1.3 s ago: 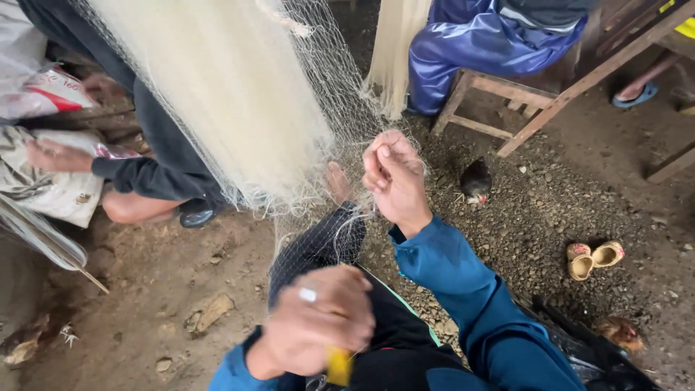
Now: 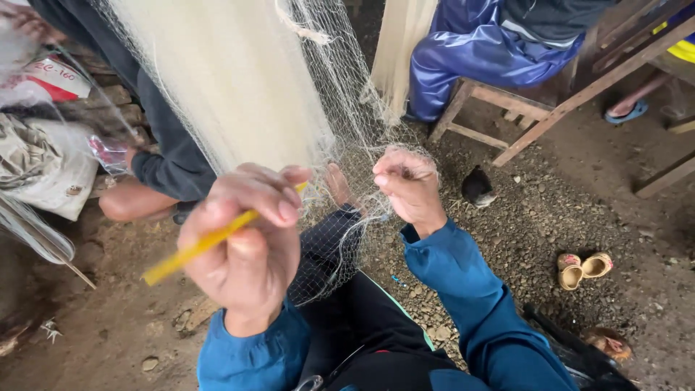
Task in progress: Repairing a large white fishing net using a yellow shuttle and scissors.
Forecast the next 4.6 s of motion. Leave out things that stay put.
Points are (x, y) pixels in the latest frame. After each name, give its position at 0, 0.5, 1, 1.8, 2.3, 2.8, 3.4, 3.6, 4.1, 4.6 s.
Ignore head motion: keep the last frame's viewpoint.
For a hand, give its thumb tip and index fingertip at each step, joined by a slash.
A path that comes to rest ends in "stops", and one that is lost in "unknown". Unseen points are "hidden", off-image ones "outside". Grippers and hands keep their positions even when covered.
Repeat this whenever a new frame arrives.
yellow netting shuttle: (223, 235) (211, 359) outside (316, 202) (314, 195) (319, 191) (354, 187) (415, 317) (368, 314) (297, 334)
large white fishing net: (261, 103) (257, 112) (259, 120) (260, 108) (260, 103) (258, 105) (250, 117) stops
left hand: (243, 238)/(229, 205) (243, 334)/(234, 308) outside/(338, 380) (323, 197)/(344, 187) (323, 192)/(342, 182) (338, 188)/(352, 187) (373, 196)/(373, 194) (438, 314)/(431, 318) (378, 316)/(376, 310) (292, 337)/(321, 327)
right hand: (378, 176)/(379, 169) (387, 176)/(385, 175) (378, 191)/(391, 188) (378, 180)/(377, 178) (375, 183)/(374, 178) (369, 183)/(367, 177) (359, 185)/(359, 187) (353, 191)/(353, 189) (368, 193)/(366, 192) (375, 177)/(371, 179)

